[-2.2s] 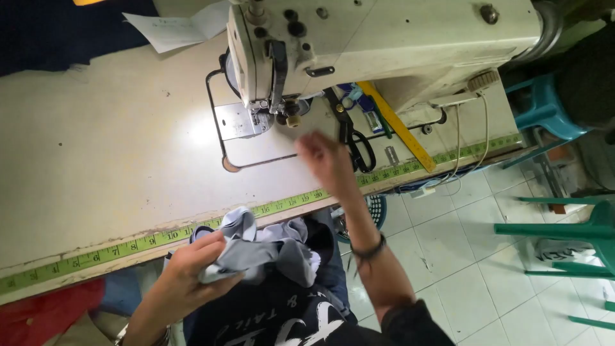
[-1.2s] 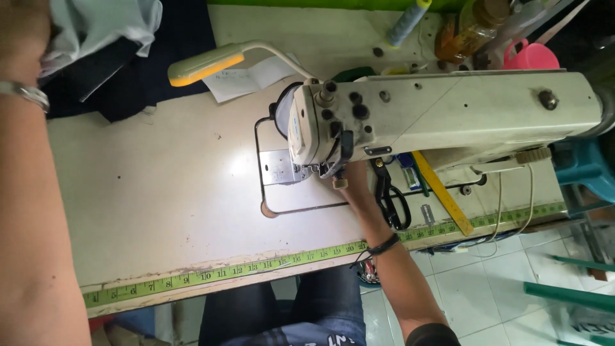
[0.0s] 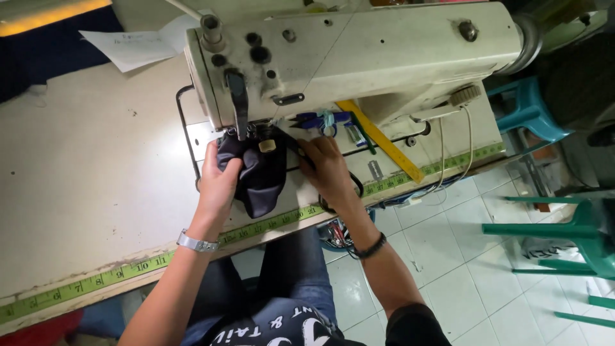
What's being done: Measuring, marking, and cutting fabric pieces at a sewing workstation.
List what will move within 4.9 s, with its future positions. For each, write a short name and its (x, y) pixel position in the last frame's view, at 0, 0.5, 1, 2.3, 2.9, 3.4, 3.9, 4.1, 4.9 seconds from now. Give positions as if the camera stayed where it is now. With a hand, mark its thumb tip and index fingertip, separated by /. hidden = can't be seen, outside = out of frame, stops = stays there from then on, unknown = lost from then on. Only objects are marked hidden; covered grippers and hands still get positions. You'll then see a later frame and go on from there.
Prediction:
black sleeve with green cuff and white inside: (258, 178) (262, 201) (108, 179) (108, 179) (132, 222) (192, 210) (197, 214) (194, 212) (191, 215)
black sleeve with green cuff and white inside: (245, 163) (230, 245) (35, 209) outside outside (5, 179) stops
left hand: (245, 162)/(239, 139) (219, 224)/(234, 203) (42, 188)/(21, 152) (71, 176)/(47, 162) outside (188, 231)/(174, 214) (163, 213)/(176, 216) (157, 209)/(170, 215) (154, 203)/(172, 210)
right hand: (304, 158)/(301, 143) (322, 132)/(324, 115) (296, 121)/(291, 111) (252, 191)/(245, 186) (210, 197)/(202, 190) (274, 201)/(264, 194) (259, 190)/(265, 193) (261, 188)/(267, 193) (264, 187)/(270, 202)

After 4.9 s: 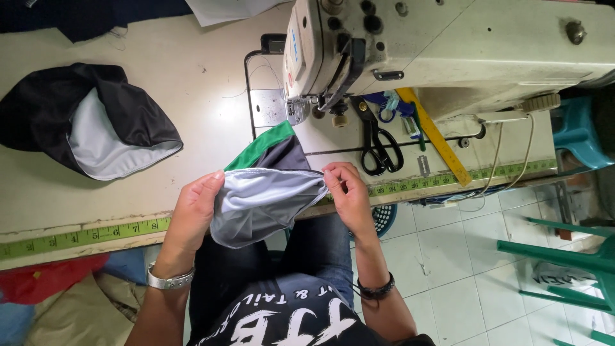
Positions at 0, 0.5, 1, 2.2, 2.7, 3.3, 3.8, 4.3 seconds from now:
black sleeve with green cuff and white inside: (265, 188) (236, 200) (242, 182) (186, 168) (217, 196) (235, 199) (249, 220) (201, 247)
left hand: (223, 170)/(238, 180) (185, 205)/(192, 190) (131, 214)/(142, 226) (50, 145)/(30, 108) (170, 200)/(145, 182) (172, 200)/(164, 187) (169, 217)/(158, 210) (86, 218)/(62, 206)
right hand: (327, 171)/(328, 187) (276, 154)/(278, 136) (340, 208)/(342, 204) (331, 226)/(347, 211) (274, 174)/(271, 162) (297, 158)/(291, 148) (350, 190)/(345, 188) (335, 211)/(339, 209)

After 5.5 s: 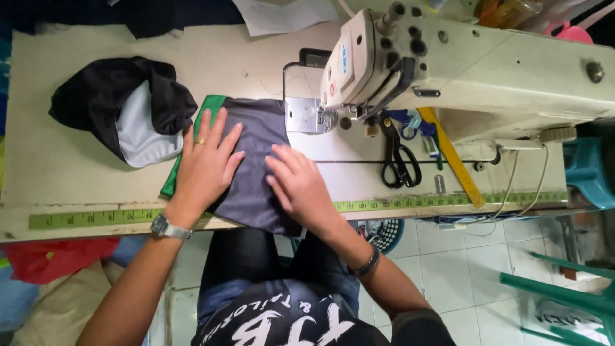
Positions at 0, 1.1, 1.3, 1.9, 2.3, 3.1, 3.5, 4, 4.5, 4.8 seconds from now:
black sleeve with green cuff and white inside: (245, 163) (285, 203) (313, 235) (312, 229) (302, 212) (286, 195) (248, 170) (247, 159) stops
black sleeve with green cuff and white inside: (127, 108) (127, 108) (127, 108) (127, 108) (127, 108) (127, 108) (127, 108) (127, 108) (127, 70) (116, 66)
left hand: (239, 154)/(236, 126) (264, 189)/(273, 181) (295, 200)/(307, 188) (287, 220)/(296, 217) (253, 209)/(262, 189) (194, 177)/(174, 157) (242, 260)/(254, 244) (202, 184)/(205, 171) (128, 71)/(98, 44) (196, 190)/(184, 179)
right hand: (272, 178)/(268, 158) (297, 191)/(287, 181) (323, 221)/(308, 201) (357, 186)/(346, 181) (367, 244)/(361, 236) (376, 173)/(374, 161) (327, 183)/(319, 178) (294, 161)/(287, 152) (280, 200)/(262, 188) (324, 173)/(321, 169)

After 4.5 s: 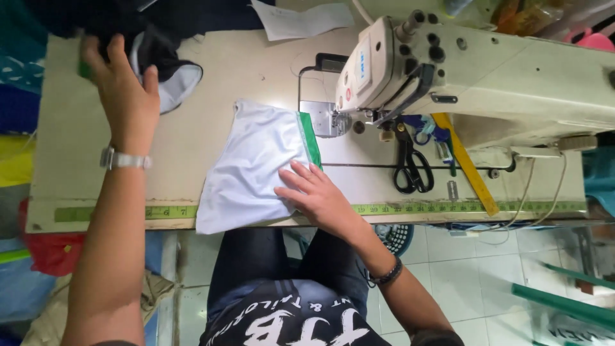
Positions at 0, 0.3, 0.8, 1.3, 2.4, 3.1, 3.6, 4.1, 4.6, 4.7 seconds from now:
black sleeve with green cuff and white inside: (258, 165) (258, 165) (272, 161) (273, 163) (323, 198) (317, 210) (136, 200) (301, 160) (267, 184) (272, 176)
black sleeve with green cuff and white inside: (154, 72) (140, 68) stops
left hand: (153, 73)/(127, 47) (214, 189)/(202, 178) (216, 209)/(204, 212) (217, 208)/(204, 209) (303, 170)/(308, 151) (237, 160)/(237, 149) (65, 90)/(82, 79) (279, 84)/(282, 82) (200, 136)/(209, 137) (203, 120)/(212, 121)
right hand: (294, 201)/(278, 190) (339, 176)/(336, 172) (320, 198)/(334, 192) (326, 204)/(338, 200) (394, 191)/(390, 190) (388, 219)/(403, 210) (241, 262)/(223, 259) (358, 218)/(365, 209) (259, 246)/(243, 239) (278, 237)/(272, 222)

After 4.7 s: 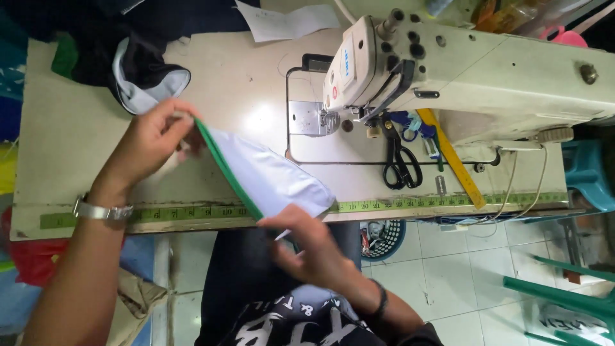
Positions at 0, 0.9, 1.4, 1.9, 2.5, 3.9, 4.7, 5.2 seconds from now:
black sleeve with green cuff and white inside: (264, 178) (255, 161) (249, 161) (255, 159) (249, 149) (238, 151) stops
left hand: (193, 123)/(203, 125) (178, 131)/(197, 116) (235, 158)/(229, 133) (237, 143)/(218, 114) (261, 145)/(256, 119) (273, 148)/(270, 120) (225, 135)/(210, 107) (247, 168)/(231, 139)
right hand: (272, 237)/(265, 223) (248, 216)/(242, 202) (289, 153)/(289, 145) (253, 93)/(258, 80) (326, 192)/(331, 180) (302, 213)/(304, 182) (228, 132)/(234, 100) (290, 214)/(288, 178)

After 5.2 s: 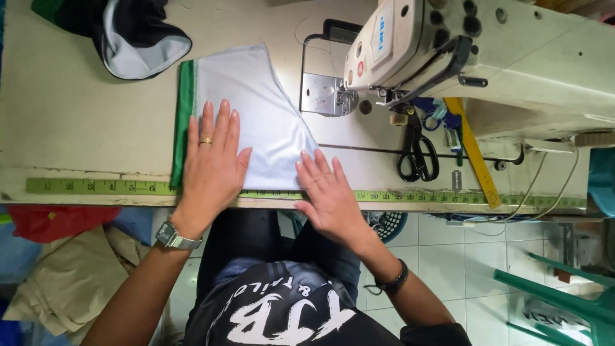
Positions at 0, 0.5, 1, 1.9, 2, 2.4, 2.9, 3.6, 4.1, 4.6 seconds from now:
yellow ruler: (475, 154) (475, 154) (474, 136) (270, 190) stops
green pencil: (458, 151) (458, 151) (458, 151) (458, 151) (458, 151) (458, 151) (458, 151) (458, 151) (469, 152) (487, 258)
left hand: (250, 147)/(235, 113) (249, 154)/(236, 119) (176, 183)/(182, 165) (177, 224)/(182, 209) (183, 221)/(187, 205) (252, 221)/(255, 199) (279, 215)/(282, 188) (278, 216)/(282, 189) (281, 216)/(281, 188) (334, 217)/(345, 205)
right hand: (294, 202)/(295, 162) (347, 188)/(357, 158) (498, 177)/(496, 176) (307, 200)/(302, 185) (306, 201)/(302, 186) (309, 202)/(303, 188) (372, 185)/(371, 167) (496, 145)/(494, 140) (474, 175)/(480, 169) (518, 273)/(511, 273)

